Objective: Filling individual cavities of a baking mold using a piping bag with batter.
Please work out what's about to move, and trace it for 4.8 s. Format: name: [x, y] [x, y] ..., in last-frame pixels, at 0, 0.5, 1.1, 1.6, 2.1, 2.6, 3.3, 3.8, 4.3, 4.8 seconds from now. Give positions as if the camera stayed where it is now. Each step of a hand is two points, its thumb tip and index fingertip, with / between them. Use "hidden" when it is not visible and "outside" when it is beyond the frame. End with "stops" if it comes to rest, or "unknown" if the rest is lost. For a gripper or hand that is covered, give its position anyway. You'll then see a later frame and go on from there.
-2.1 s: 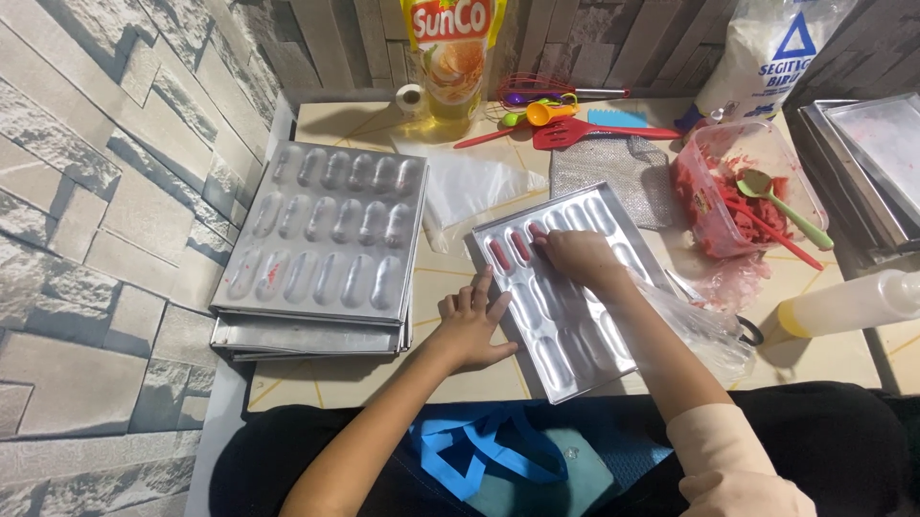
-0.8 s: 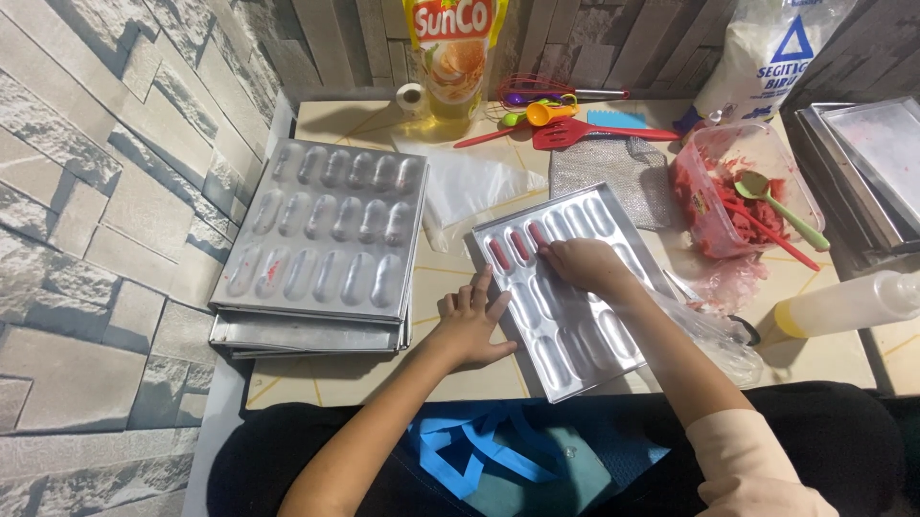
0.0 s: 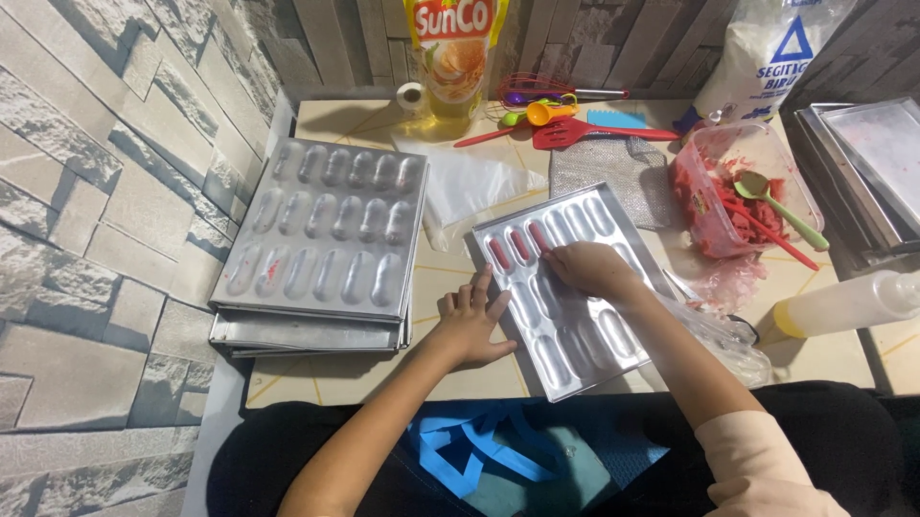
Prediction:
clear piping bag with red batter: [676, 317] [678, 318] [621, 308] [603, 307] [594, 314] [593, 316] [619, 318] stops
right hand: [545, 251]/[561, 267] [550, 258]/[564, 274] [568, 245]/[577, 247] [578, 229]/[576, 234] [580, 251]/[572, 234] [574, 264]/[574, 248] [579, 250]/[581, 253] [573, 252]/[581, 256] [577, 252]/[573, 254] [574, 252]/[572, 260]

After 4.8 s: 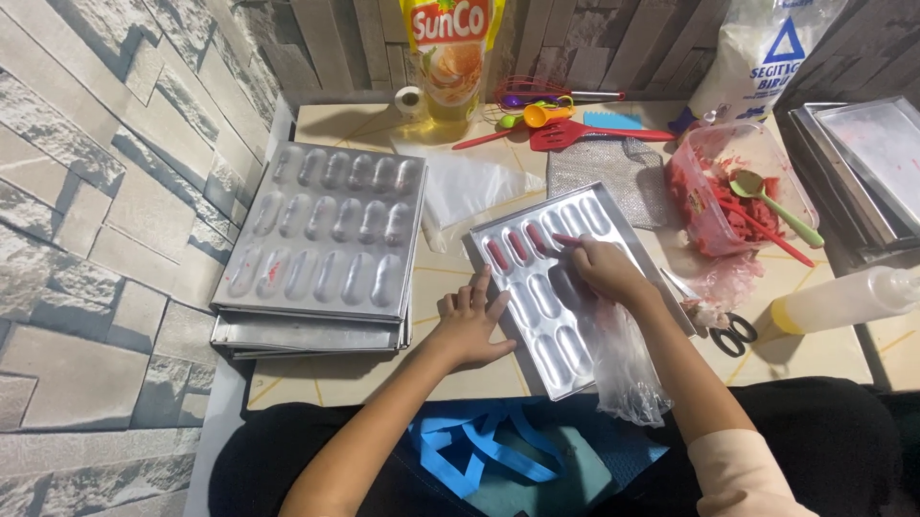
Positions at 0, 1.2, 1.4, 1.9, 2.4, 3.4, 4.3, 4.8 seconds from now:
right hand: [571, 251]/[569, 260] [572, 236]/[578, 249] [572, 234]/[574, 242] [569, 228]/[578, 240] [557, 226]/[574, 233] [551, 227]/[572, 236] [548, 231]/[573, 244] [551, 234]/[573, 249]

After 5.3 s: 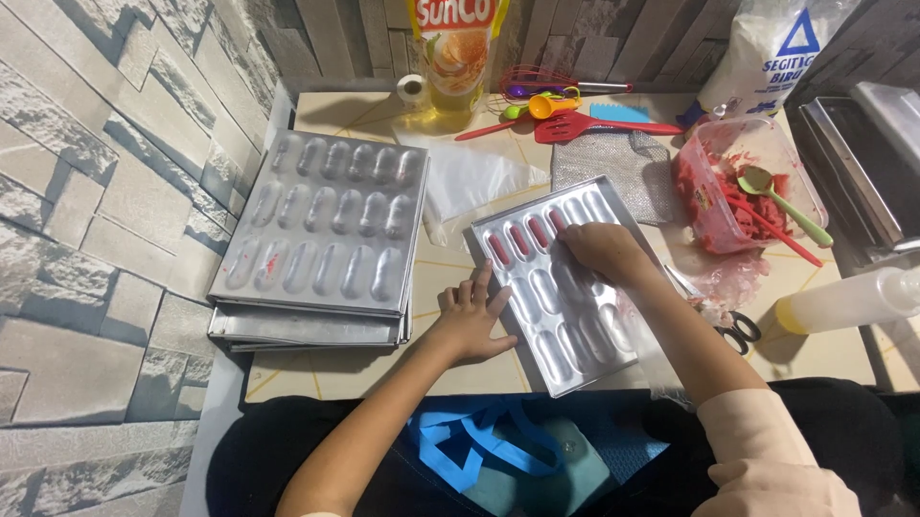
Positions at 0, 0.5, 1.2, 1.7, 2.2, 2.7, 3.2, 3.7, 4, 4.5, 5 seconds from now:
clear piping bag with red batter: [628, 307] [636, 308] [638, 306] [639, 306] [640, 307] [646, 306] [640, 322] [662, 309] [658, 311] [656, 305] [642, 296]
right hand: [561, 228]/[580, 245] [575, 246]/[587, 248] [597, 264]/[591, 255] [580, 239]/[577, 235] [576, 244]/[574, 242] [604, 254]/[605, 240] [625, 291]/[636, 270] [631, 266]/[630, 247] [628, 263]/[620, 250] [620, 263]/[621, 249] [621, 256]/[620, 254]

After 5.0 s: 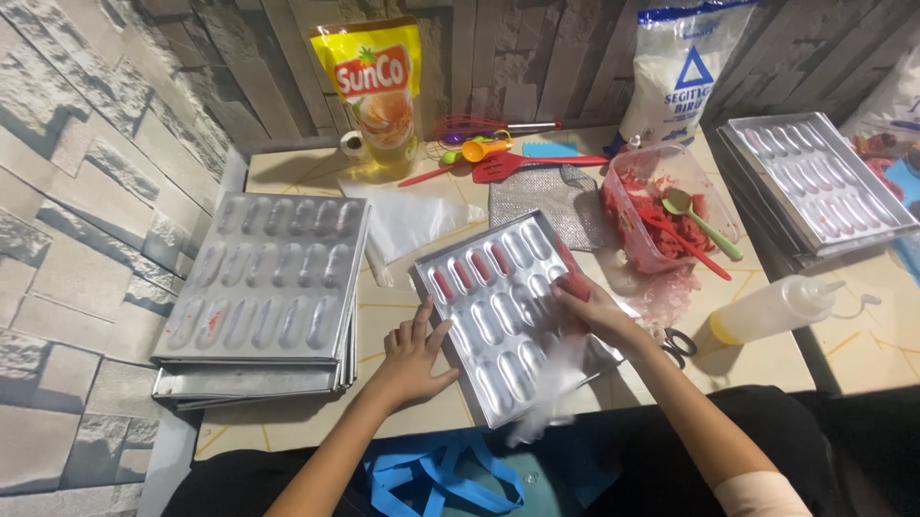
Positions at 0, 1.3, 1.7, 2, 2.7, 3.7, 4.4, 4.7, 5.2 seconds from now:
clear piping bag with red batter: [571, 325] [561, 329] [554, 318] [532, 297] [531, 317] [538, 310] [524, 293] [530, 307] [526, 305]
left hand: [458, 375]/[450, 325] [443, 285]/[424, 265] [435, 269]/[419, 247] stops
right hand: [547, 288]/[549, 285] [555, 266]/[541, 289] [545, 266]/[541, 271] [541, 248]/[527, 255] [527, 268]/[525, 276] [542, 259]/[536, 254] [547, 255]/[540, 252] [545, 262]/[542, 263] [546, 266]/[536, 259]

